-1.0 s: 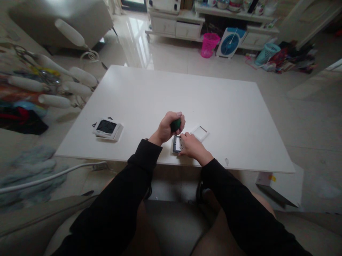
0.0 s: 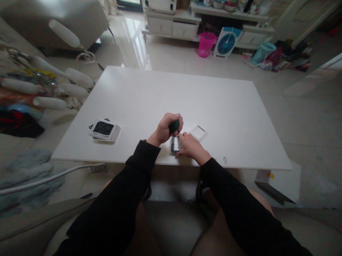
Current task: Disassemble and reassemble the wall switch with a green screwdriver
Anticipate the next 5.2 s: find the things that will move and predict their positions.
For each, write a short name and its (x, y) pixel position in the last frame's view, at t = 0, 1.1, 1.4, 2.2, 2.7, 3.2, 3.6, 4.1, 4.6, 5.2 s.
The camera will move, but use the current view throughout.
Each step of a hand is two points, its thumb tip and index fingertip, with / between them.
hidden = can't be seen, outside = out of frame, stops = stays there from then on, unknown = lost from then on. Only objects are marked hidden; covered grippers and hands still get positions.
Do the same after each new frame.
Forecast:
green-handled screwdriver: (174, 127) (178, 132) (178, 128) (176, 132) (179, 131) (177, 134) (175, 130) (174, 128) (179, 132) (178, 131)
left hand: (181, 114)/(180, 131) (187, 122)/(184, 127) (185, 112)/(186, 128) (188, 121)/(185, 125) (189, 119)/(189, 131) (191, 125)/(179, 131) (184, 122)/(182, 127) (183, 114)/(183, 124) (190, 123)/(183, 129) (188, 118)/(184, 129)

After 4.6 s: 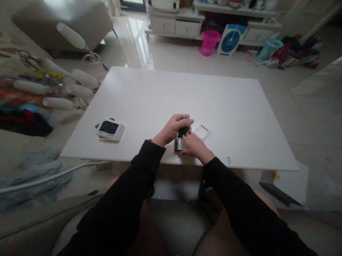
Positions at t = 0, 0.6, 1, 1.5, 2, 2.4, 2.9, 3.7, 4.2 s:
left hand: (194, 122)/(187, 128) (192, 117)/(188, 128) (191, 112)/(189, 127) (193, 118)/(186, 126) (189, 117)/(184, 133) (188, 111)/(184, 132) (192, 122)/(185, 129) (192, 113)/(190, 128) (193, 121)/(186, 128)

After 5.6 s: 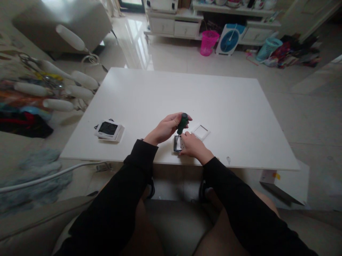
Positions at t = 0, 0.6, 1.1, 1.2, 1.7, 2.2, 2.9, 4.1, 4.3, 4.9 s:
green-handled screwdriver: (182, 124) (182, 126) (182, 129) (182, 130) (180, 126) (179, 127) (163, 115) (169, 124) (169, 123) (173, 120)
white square cover frame: (201, 133) (201, 133) (201, 133) (201, 133) (201, 133) (201, 133) (197, 135) (197, 129) (196, 129) (189, 116)
left hand: (184, 113)/(188, 121) (183, 116)/(188, 123) (186, 129)/(185, 127) (184, 131)/(188, 130) (185, 122)/(182, 122) (180, 110)/(185, 127) (174, 117)/(171, 115) (183, 124)/(179, 125) (183, 122)/(180, 122) (184, 121)/(182, 118)
right hand: (180, 154)/(181, 140) (180, 154)/(181, 140) (180, 154)/(181, 139) (180, 154)/(181, 139) (180, 154)/(181, 140) (179, 154)/(180, 138) (191, 143)/(193, 129) (200, 134)/(194, 120) (199, 130)/(188, 123) (212, 115)/(195, 121)

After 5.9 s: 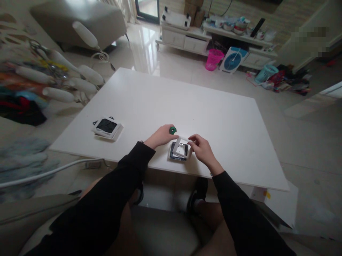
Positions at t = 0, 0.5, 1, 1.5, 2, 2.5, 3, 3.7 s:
green-handled screwdriver: (172, 131) (175, 145) (174, 147) (175, 146) (175, 146) (176, 146) (167, 124) (171, 125)
white wall socket with box: (179, 151) (179, 151) (178, 152) (179, 152) (179, 152) (179, 152) (180, 150) (213, 140)
white square cover frame: (182, 148) (179, 149) (179, 151) (180, 150) (180, 151) (180, 150) (179, 149) (214, 138)
left hand: (178, 136)/(176, 133) (173, 159)/(179, 143) (172, 159)/(179, 144) (172, 159)/(177, 145) (174, 160)/(178, 145) (175, 160)/(180, 140) (170, 127)/(170, 123) (175, 128)/(175, 127)
right hand: (189, 142)/(188, 141) (185, 144)/(181, 143) (182, 161)/(180, 144) (184, 161)/(182, 148) (184, 161)/(182, 150) (180, 162)/(180, 142) (174, 162)/(169, 151) (216, 141)/(212, 138)

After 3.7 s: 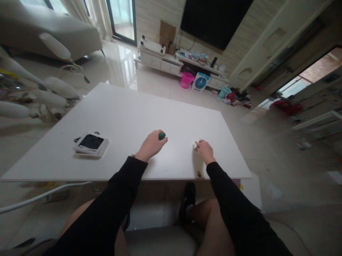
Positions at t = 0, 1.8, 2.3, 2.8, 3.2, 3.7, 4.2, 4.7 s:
green-handled screwdriver: (161, 136) (150, 131) (145, 132) (154, 139) (154, 140) (180, 149) (190, 150) (188, 150)
white wall socket with box: (196, 146) (207, 139) stops
white square cover frame: (197, 144) (208, 137) stops
black switch module with white box: (92, 144) (103, 143) (163, 140) (174, 145) (172, 145) stops
white square cover frame: (91, 143) (98, 141) (160, 139) (174, 145) stops
left hand: (166, 138)/(165, 137) (151, 134)/(150, 134) (147, 135)/(146, 135) (157, 142)/(155, 143) (159, 143)/(157, 143) (185, 145)/(182, 144) (165, 149)/(163, 145) (166, 149)/(167, 145)
right hand: (199, 147)/(195, 144) (104, 154)/(112, 130) (160, 150)/(167, 134) (169, 154)/(180, 140) (185, 156)/(191, 147) (176, 154)/(175, 150) (183, 148)/(182, 149) (180, 150)/(179, 150)

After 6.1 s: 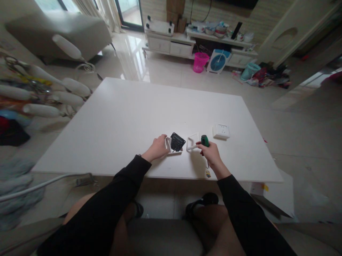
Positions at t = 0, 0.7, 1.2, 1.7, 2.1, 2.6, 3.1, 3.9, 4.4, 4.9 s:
green-handled screwdriver: (205, 143) (195, 150) (195, 151) (195, 151) (194, 151) (195, 151) (196, 148) (204, 142) (196, 146) (197, 146)
white square cover frame: (193, 142) (187, 149) stops
small white switch rocker plate: hidden hidden (167, 146) (168, 146) (168, 147) (170, 147) (173, 143) (194, 139) (189, 146) (190, 146)
left hand: (167, 151)/(168, 138) (165, 150)/(168, 139) (166, 148)/(168, 143) (167, 147)/(168, 144) (167, 146)/(168, 146) (168, 146)/(169, 147) (173, 144)/(171, 144) (169, 138)/(170, 134) (166, 141)/(166, 139) (166, 141)/(167, 140)
right hand: (197, 145)/(196, 144) (194, 154)/(194, 154) (194, 155)/(193, 154) (194, 155)/(194, 155) (194, 155)/(194, 155) (194, 156)/(193, 155) (193, 152)/(193, 151) (195, 143)/(197, 146) (192, 149)/(193, 149) (195, 150)/(194, 148)

